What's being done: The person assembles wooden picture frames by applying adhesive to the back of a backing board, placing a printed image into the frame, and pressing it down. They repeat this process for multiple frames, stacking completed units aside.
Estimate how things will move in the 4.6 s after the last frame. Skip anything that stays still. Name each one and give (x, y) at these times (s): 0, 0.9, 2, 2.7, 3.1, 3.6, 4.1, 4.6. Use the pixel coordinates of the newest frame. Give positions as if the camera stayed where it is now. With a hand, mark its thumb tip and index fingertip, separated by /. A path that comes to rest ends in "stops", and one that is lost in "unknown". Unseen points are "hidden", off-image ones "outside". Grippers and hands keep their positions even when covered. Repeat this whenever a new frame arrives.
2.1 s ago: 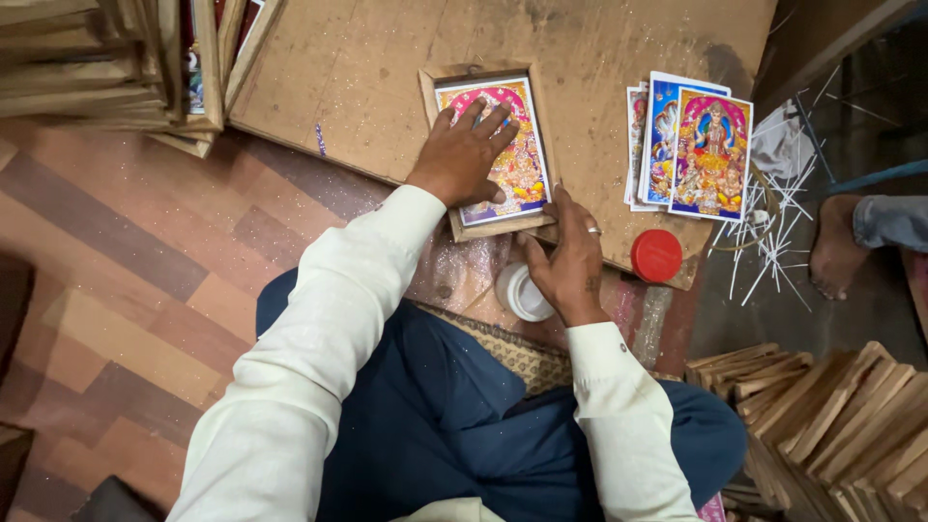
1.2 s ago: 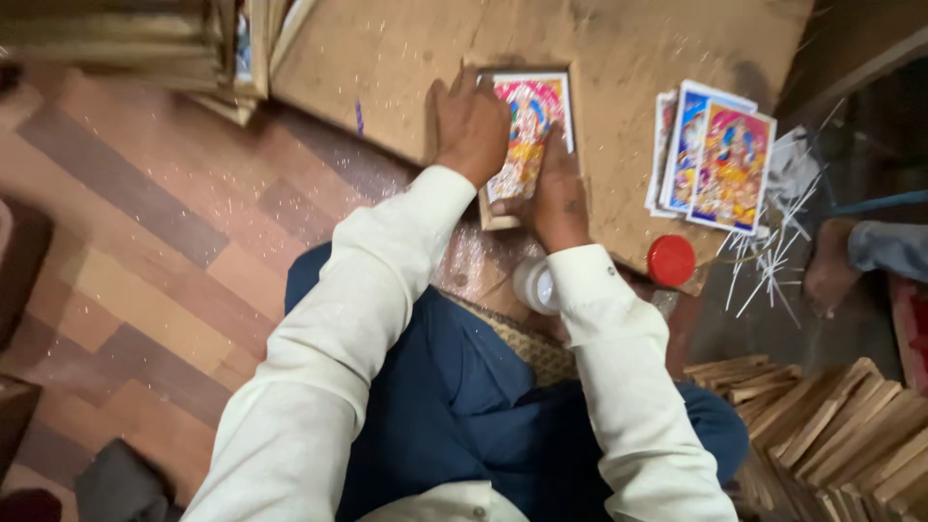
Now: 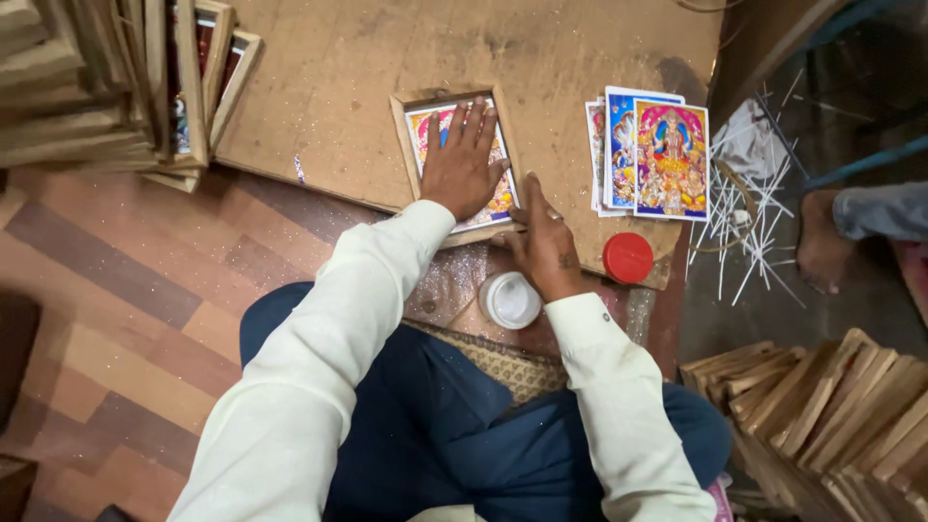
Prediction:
left hand: (505, 160)/(487, 109) (492, 185)/(487, 111) (494, 145)/(479, 101) (500, 146)/(438, 103) (502, 192)/(479, 122) (440, 215)/(481, 131) (496, 152)/(443, 106) (501, 187)/(448, 140)
right hand: (501, 235)/(532, 172) (506, 230)/(527, 176) (499, 233)/(527, 179) (499, 225)/(527, 175) (497, 229)/(528, 174) (498, 232)/(526, 179) (500, 229)/(524, 175) (510, 218)/(529, 169)

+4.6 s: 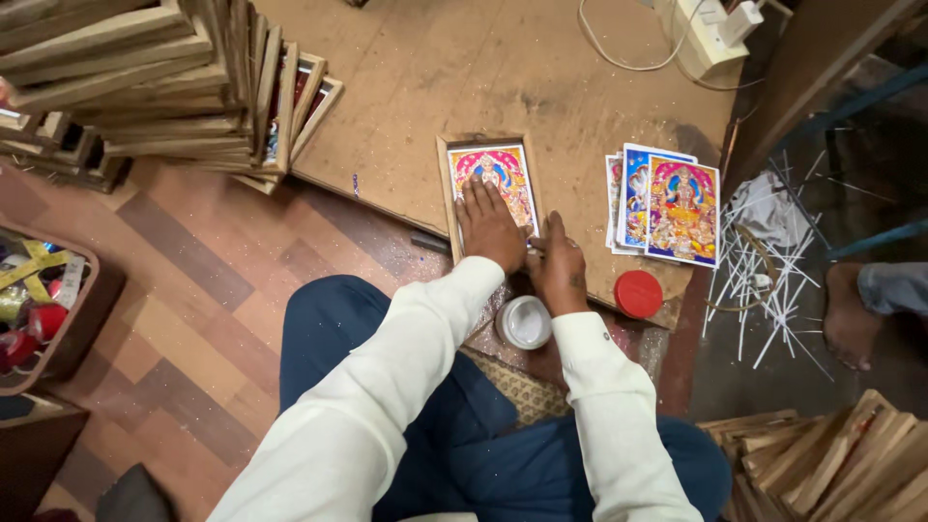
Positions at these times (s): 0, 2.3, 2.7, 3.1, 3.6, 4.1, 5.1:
wooden frame with grey backing: hidden hidden (524, 55) (506, 202) (500, 197) (485, 175) (498, 214)
pink and yellow deity print: (683, 210) (683, 210) (683, 210) (685, 212) (680, 204) (703, 161) (504, 208)
left hand: (527, 227)/(484, 182) outside (404, 48)/(425, 37) (439, 204)/(451, 197) (543, 276)/(538, 260) (503, 239)/(488, 234) (478, 257)/(472, 206)
right hand: (533, 255)/(553, 213) (581, 252)/(627, 218) (662, 247)/(724, 228) (646, 266)/(698, 215) (665, 237)/(681, 211) (702, 224)/(761, 206) (575, 261)/(601, 226)

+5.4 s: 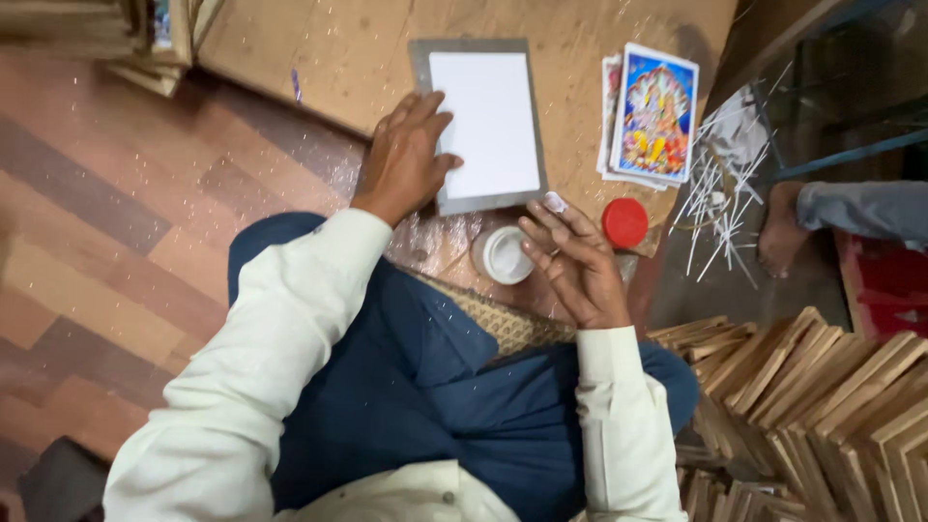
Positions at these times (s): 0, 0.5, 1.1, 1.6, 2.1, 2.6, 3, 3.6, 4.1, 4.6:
right hand: (563, 238)/(552, 204) (482, 290)/(504, 248) (472, 283)/(501, 247) (481, 275)/(497, 245) (530, 231)/(536, 209) (501, 152)/(497, 127) (530, 119)/(530, 97) (523, 77)/(522, 54) (463, 97)/(455, 75) (469, 159)/(458, 131)

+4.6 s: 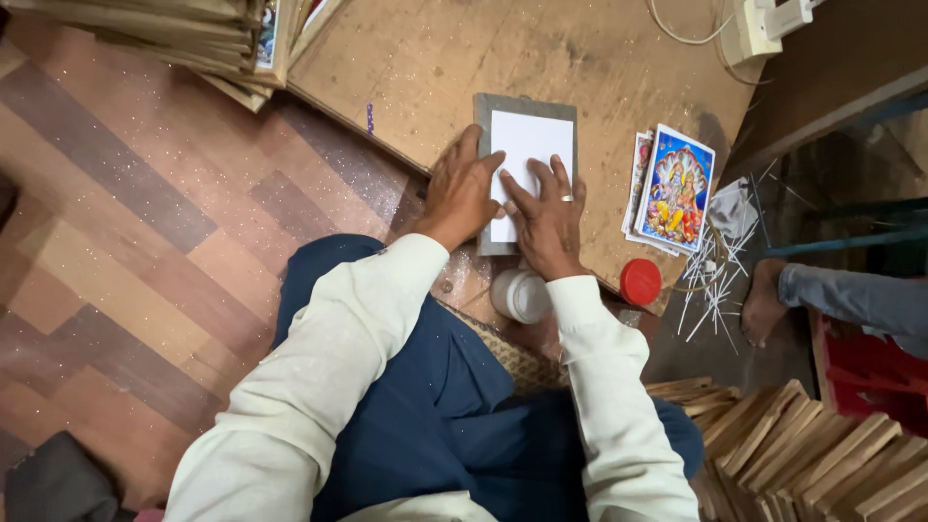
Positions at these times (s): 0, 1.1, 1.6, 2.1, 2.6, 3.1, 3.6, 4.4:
wooden frame with grey backing: (525, 175) (523, 177) (522, 178) (523, 177) (525, 176) (525, 169) (497, 150) (513, 162)
pink and yellow deity print: (531, 177) (530, 179) (530, 180) (527, 180) (531, 178) (632, 197) (671, 241) (534, 156)
left hand: (503, 211)/(502, 154) (495, 205)/(499, 155) (496, 208)/(500, 155) (497, 206)/(500, 155) (499, 205)/(500, 153) (493, 208)/(477, 210) (541, 230)/(543, 203) (432, 128)/(428, 115)
right hand: (508, 206)/(501, 180) (498, 263)/(495, 243) (558, 251)/(563, 234) (523, 168)/(539, 138) (507, 267)/(535, 222) (655, 244)/(671, 238) (699, 282)/(695, 253) (564, 182)/(558, 179)

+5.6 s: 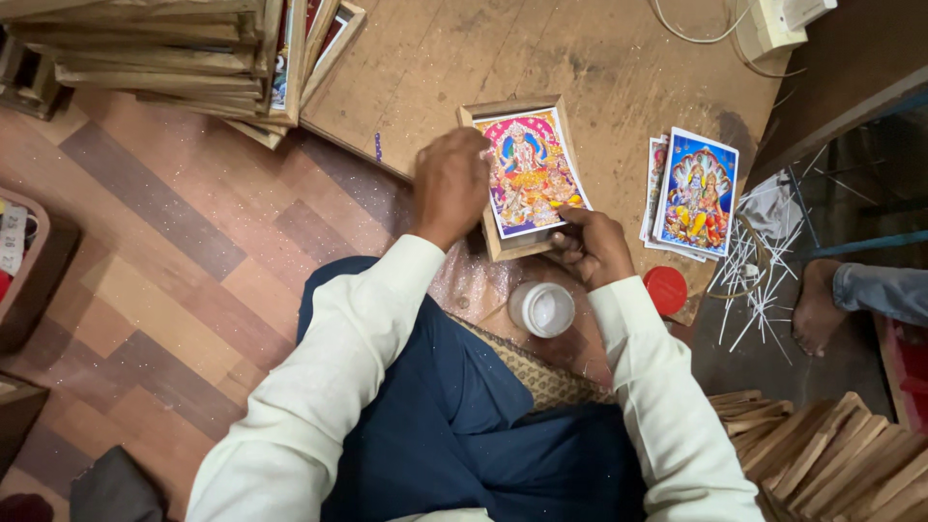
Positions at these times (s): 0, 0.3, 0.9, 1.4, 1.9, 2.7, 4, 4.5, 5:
left hand: (482, 159)/(485, 145) (510, 190)/(517, 173) (518, 220)/(531, 180) (510, 238)/(529, 198) (508, 233)/(529, 202) (506, 234)/(530, 204) (498, 183)/(488, 144) (477, 153)/(477, 148) (491, 168)/(478, 152)
right hand: (568, 211)/(562, 211) (563, 208)/(556, 211) (558, 263)/(608, 217) (551, 264)/(588, 212) (554, 259)/(566, 211) (551, 260)/(573, 210) (493, 232)/(575, 171) (513, 219)/(567, 152) (496, 166)/(563, 115)

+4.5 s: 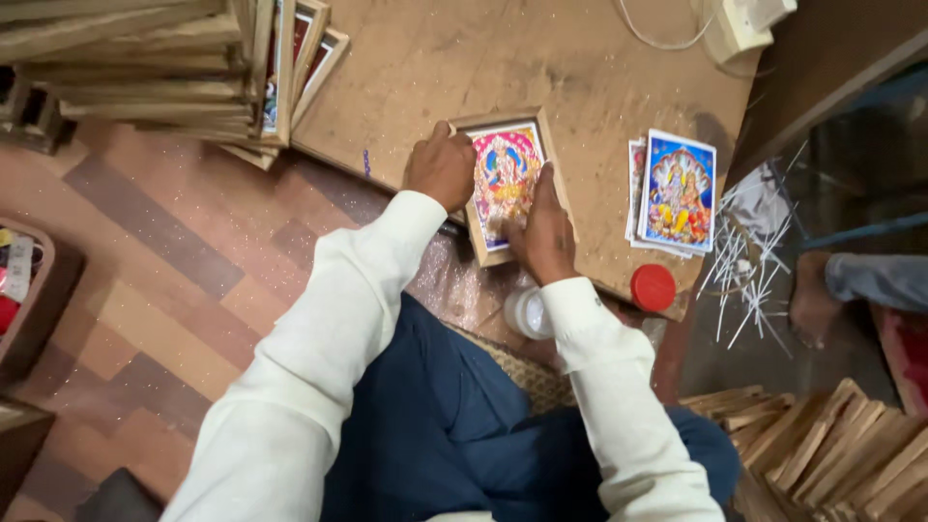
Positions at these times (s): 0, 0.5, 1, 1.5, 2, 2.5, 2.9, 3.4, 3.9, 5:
left hand: (462, 166)/(463, 160) (477, 178)/(464, 164) (472, 172)/(474, 164) (516, 179)/(516, 147) (538, 221)/(527, 160) (465, 241)/(496, 139) (526, 176)/(508, 128) (530, 162)/(514, 120) (530, 199)/(489, 152) (456, 247)/(473, 200)
right hand: (501, 226)/(549, 159) (482, 177)/(543, 125) (491, 246)/(547, 168) (531, 261)/(589, 199) (536, 256)/(582, 205) (539, 251)/(559, 209) (536, 248)/(559, 203) (534, 252)/(560, 205) (539, 249)/(563, 203) (526, 240)/(554, 198)

